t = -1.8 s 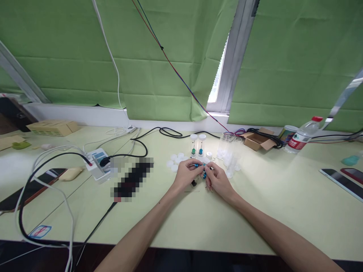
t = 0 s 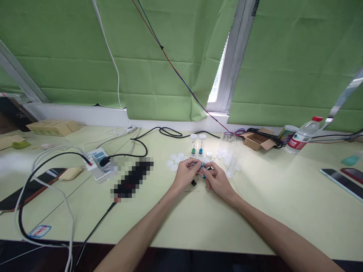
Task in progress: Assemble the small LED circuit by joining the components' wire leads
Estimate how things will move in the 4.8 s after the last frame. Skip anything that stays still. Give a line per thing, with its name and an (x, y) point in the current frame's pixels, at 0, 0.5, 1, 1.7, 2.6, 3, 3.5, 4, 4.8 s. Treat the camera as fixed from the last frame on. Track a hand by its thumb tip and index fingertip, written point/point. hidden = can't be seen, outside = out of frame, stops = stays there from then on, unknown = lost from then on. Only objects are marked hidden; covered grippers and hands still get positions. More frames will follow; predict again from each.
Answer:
right hand: (204, 168)/(205, 171) (205, 166)/(207, 178) (203, 168)/(206, 173) (203, 169)/(206, 172) (203, 169)/(205, 173) (206, 166)/(207, 179) (202, 170)/(205, 173) stops

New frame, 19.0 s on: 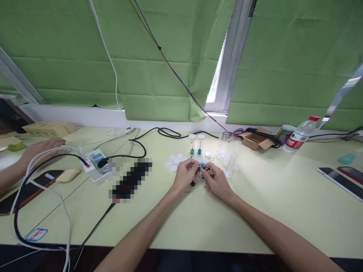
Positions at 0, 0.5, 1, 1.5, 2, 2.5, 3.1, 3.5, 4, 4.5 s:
right hand: (202, 170)/(203, 172) (204, 167)/(206, 180) (202, 171)/(203, 172) (204, 168)/(208, 180) (202, 170)/(203, 174) (203, 168)/(204, 174) (203, 169)/(205, 178) (202, 170)/(203, 171) (202, 169)/(204, 176) (201, 170)/(203, 171)

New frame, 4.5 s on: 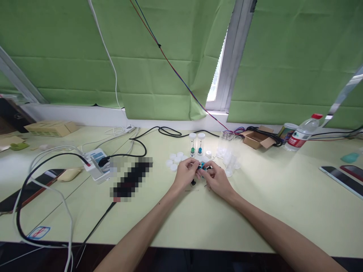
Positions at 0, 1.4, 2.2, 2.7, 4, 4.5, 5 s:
small blue component with wire leads: (202, 165) (204, 165) (203, 166) (204, 165) (203, 167) (206, 171) (206, 173)
left hand: (202, 161)/(201, 167) (202, 162)/(201, 167) (202, 162)/(202, 167) (203, 162)/(202, 168) (204, 164)/(204, 164) (210, 173)/(216, 174) (209, 174)/(215, 178)
right hand: (202, 169)/(204, 170) (203, 168)/(206, 176) (202, 170)/(206, 172) (203, 169)/(207, 176) (206, 164)/(208, 178) (211, 161)/(211, 165) (209, 162)/(209, 164)

